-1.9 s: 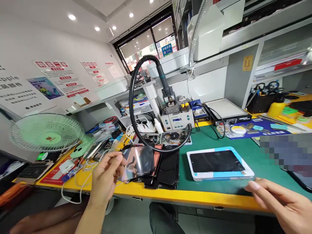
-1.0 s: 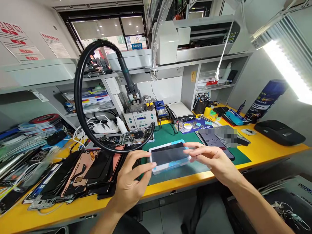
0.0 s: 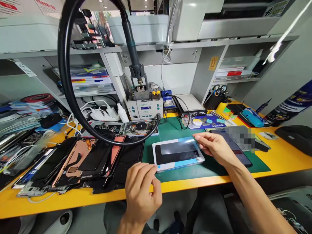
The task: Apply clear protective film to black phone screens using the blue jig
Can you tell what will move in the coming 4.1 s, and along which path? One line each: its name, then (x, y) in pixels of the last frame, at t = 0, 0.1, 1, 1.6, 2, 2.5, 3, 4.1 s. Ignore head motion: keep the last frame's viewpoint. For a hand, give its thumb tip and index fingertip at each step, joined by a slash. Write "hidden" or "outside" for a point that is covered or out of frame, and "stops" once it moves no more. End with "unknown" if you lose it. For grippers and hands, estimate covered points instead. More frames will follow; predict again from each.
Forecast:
left hand: (150, 175)/(159, 168) (152, 176)/(160, 168) (153, 176)/(161, 167) (152, 177)/(162, 164) stops
right hand: (196, 137)/(193, 138) (194, 139)/(191, 139) (190, 142)/(188, 144) (189, 142)/(188, 144) (190, 144)/(188, 143) (192, 143)/(192, 145) (192, 144)/(192, 146) (190, 145)/(192, 147)

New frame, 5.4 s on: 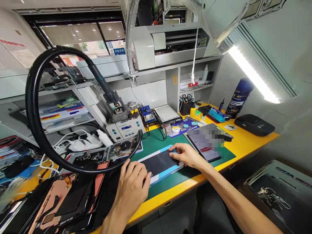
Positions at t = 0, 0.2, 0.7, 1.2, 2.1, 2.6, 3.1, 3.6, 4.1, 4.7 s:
black squeegee with gray edge: (227, 138) (227, 138) (227, 138) (227, 138) (222, 136) (219, 136) (169, 164) (157, 166) (177, 147) (174, 140)
left hand: (148, 172)/(149, 177) (148, 172)/(149, 174) (147, 174)/(151, 171) (145, 177)/(148, 168) unknown
right hand: (170, 154)/(170, 152) (170, 154)/(170, 152) (170, 154)/(170, 151) (132, 191)/(139, 156) (206, 126)/(200, 124) (225, 141)/(218, 135) (184, 169)/(173, 164) (169, 174)/(161, 171) (179, 149)/(175, 149) (177, 144)/(176, 146)

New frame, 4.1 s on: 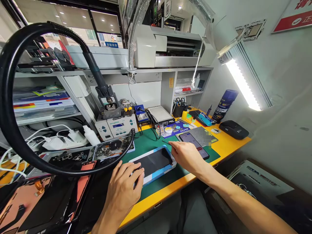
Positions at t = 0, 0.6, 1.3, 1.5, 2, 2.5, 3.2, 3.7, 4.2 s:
black squeegee with gray edge: (171, 147) (168, 140) (161, 149) (162, 149) (162, 149) (152, 151) (138, 168) (136, 171) (138, 173)
left hand: (140, 173)/(145, 171) (140, 173)/(145, 171) (141, 173)/(143, 170) (143, 173)/(146, 172) (174, 177)/(173, 168) (172, 178)/(172, 167) (173, 180)/(170, 168) (173, 181)/(170, 167) (172, 184)/(172, 170)
right hand: (173, 149)/(169, 149) (172, 144)/(170, 146) (161, 150)/(163, 147) (160, 150)/(162, 147) (161, 150)/(162, 147) (153, 149)/(156, 148) (142, 165)/(146, 163) (141, 165)/(148, 164) (152, 166)/(149, 169)

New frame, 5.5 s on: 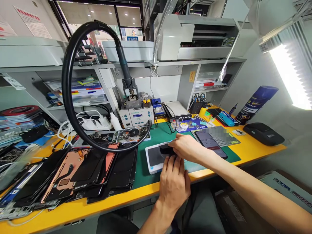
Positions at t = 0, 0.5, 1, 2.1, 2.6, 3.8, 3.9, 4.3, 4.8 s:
black squeegee with gray edge: (167, 149) (173, 149) (179, 140) (175, 141) (176, 147) (175, 153) (171, 143) (171, 145) (171, 146)
left hand: (185, 172)/(184, 159) (185, 171)/(185, 159) (186, 171)/(186, 159) (158, 159)/(162, 155) stops
right hand: (176, 147)/(176, 150) (182, 149)/(181, 152) (179, 136)/(180, 138) (176, 136)/(178, 139) (175, 145)/(170, 144) (173, 148)/(169, 146) (172, 143)/(168, 142) stops

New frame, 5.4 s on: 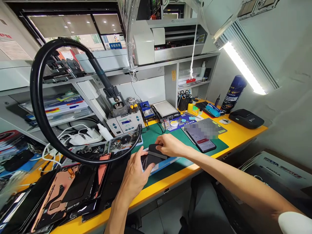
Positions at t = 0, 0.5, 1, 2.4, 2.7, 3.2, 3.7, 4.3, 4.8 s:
black squeegee with gray edge: (156, 152) (148, 158) (148, 157) (148, 161) (147, 161) (147, 161) (148, 160) (151, 160) (155, 154)
left hand: (150, 163)/(144, 147) (152, 163)/(144, 146) (154, 166)/(146, 145) (181, 180)/(167, 164) (181, 179)/(168, 163) (181, 179)/(167, 164) (181, 179)/(168, 164) (181, 178)/(168, 164) (181, 176)/(167, 160)
right hand: (159, 147)/(157, 148) (152, 155)/(147, 157) (156, 159)/(155, 162) (156, 159)/(155, 161) (153, 157)/(152, 159) (153, 158)/(153, 160) (155, 158)/(155, 160) (159, 158)/(159, 160) (161, 150)/(158, 152)

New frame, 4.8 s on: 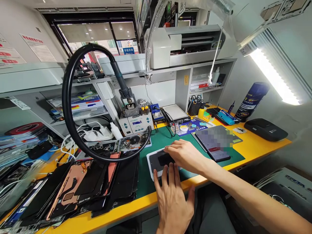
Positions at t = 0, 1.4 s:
right hand: (172, 155)/(169, 157) (190, 144)/(184, 142)

